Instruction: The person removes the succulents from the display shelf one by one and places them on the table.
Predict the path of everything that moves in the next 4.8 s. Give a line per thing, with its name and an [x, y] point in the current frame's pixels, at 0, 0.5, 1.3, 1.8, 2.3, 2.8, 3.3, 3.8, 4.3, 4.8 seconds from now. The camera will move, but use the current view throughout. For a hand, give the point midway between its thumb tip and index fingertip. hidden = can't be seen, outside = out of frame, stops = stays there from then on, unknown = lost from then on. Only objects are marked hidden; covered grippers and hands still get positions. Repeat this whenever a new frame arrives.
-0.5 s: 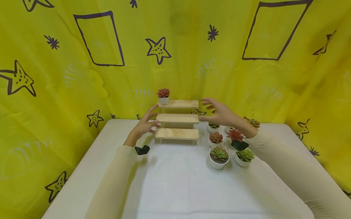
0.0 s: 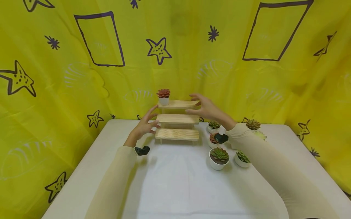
red succulent in white pot: [164, 97] [164, 97] [164, 97] [164, 97] [164, 97] [164, 96] [162, 95] [165, 95] [174, 97] [186, 100]
right hand: [190, 103] [179, 98] [168, 97] [166, 97] [167, 97] [166, 97] [165, 95] [169, 96] [177, 98] [189, 101]

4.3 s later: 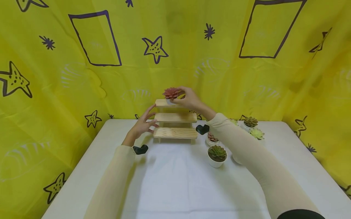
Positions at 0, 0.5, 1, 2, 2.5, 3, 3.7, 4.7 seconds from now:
red succulent in white pot: [171, 96] [183, 99] [197, 106] [243, 120] [259, 129] [267, 142] [265, 150] hidden
right hand: [174, 97] [186, 100] [200, 107] [246, 120] [264, 129] [271, 142] [270, 149] unknown

